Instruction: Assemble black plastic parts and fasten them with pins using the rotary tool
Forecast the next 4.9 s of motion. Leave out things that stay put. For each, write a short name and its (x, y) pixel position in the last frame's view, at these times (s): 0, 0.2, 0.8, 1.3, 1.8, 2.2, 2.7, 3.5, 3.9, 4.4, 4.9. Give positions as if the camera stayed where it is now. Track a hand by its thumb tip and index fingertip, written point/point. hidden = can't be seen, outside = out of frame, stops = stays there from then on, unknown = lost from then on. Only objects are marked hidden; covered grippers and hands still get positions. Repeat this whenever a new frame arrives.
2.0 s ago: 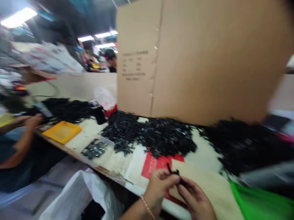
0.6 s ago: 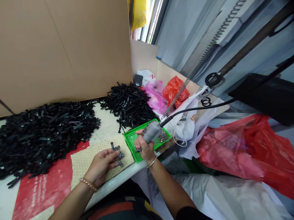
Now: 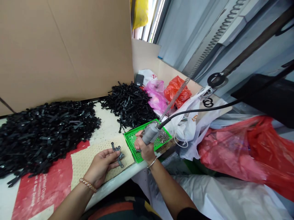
gray corded rotary tool: (149, 134) (149, 135) (138, 121) (140, 124) (139, 125) (135, 127) (142, 126) (150, 134) (150, 134) (158, 131) (143, 130)
right hand: (137, 137)/(137, 136) (137, 138)/(137, 135) (122, 125)/(122, 123) (125, 126)/(124, 124) (124, 128)/(124, 125) (118, 132)/(119, 130) (126, 131)/(125, 126) (138, 138)/(139, 135) (138, 139)/(139, 136) (143, 134)/(143, 129) (127, 135)/(127, 132)

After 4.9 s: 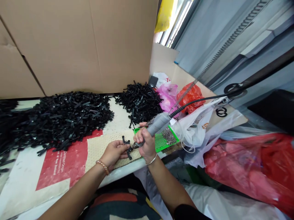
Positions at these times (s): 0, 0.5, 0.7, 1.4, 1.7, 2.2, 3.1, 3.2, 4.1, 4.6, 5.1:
gray corded rotary tool: (153, 128) (153, 128) (153, 129) (152, 130) (152, 130) (152, 130) (146, 133) (144, 133) (162, 132) (160, 134) (170, 129)
right hand: (143, 128)/(141, 126) (142, 129)/(140, 127) (142, 130)/(140, 128) (141, 131)/(140, 128) (140, 131)/(139, 128) (140, 132)/(139, 129) (133, 138)/(132, 136) (131, 140)/(129, 136) (151, 133)/(150, 131) (149, 135)/(149, 133) (155, 130)/(154, 125)

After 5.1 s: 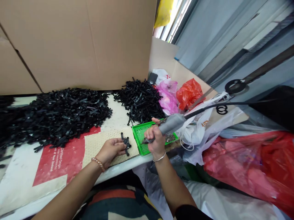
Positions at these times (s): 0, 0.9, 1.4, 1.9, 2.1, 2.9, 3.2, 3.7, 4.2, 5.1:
long black plastic link: (125, 144) (125, 145) (124, 145) (123, 146) (119, 146) (124, 144) stops
short black plastic connector: (128, 143) (128, 144) (126, 143) (125, 144) (121, 145) (128, 142) stops
gray corded rotary tool: (167, 126) (149, 120) (147, 123) (145, 126) (145, 126) (145, 126) (145, 126) (145, 126) (152, 118) (156, 125)
right hand: (152, 127)/(151, 122) (137, 121)/(136, 119) unknown

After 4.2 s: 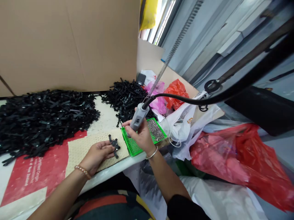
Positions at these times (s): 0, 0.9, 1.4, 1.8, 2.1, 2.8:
gray corded rotary tool: (138, 118) (144, 125) (142, 125) (145, 124) (141, 119) (134, 121)
right hand: (127, 130)/(134, 116) (134, 125)/(135, 123) (132, 125)/(133, 124) (135, 124)/(135, 121) (131, 119)/(130, 117) (123, 122)/(124, 120)

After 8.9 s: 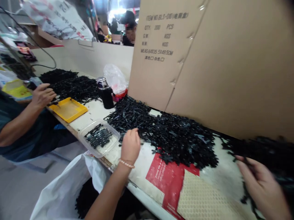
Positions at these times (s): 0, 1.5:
left hand: (137, 134)/(139, 131) (209, 209)/(198, 191)

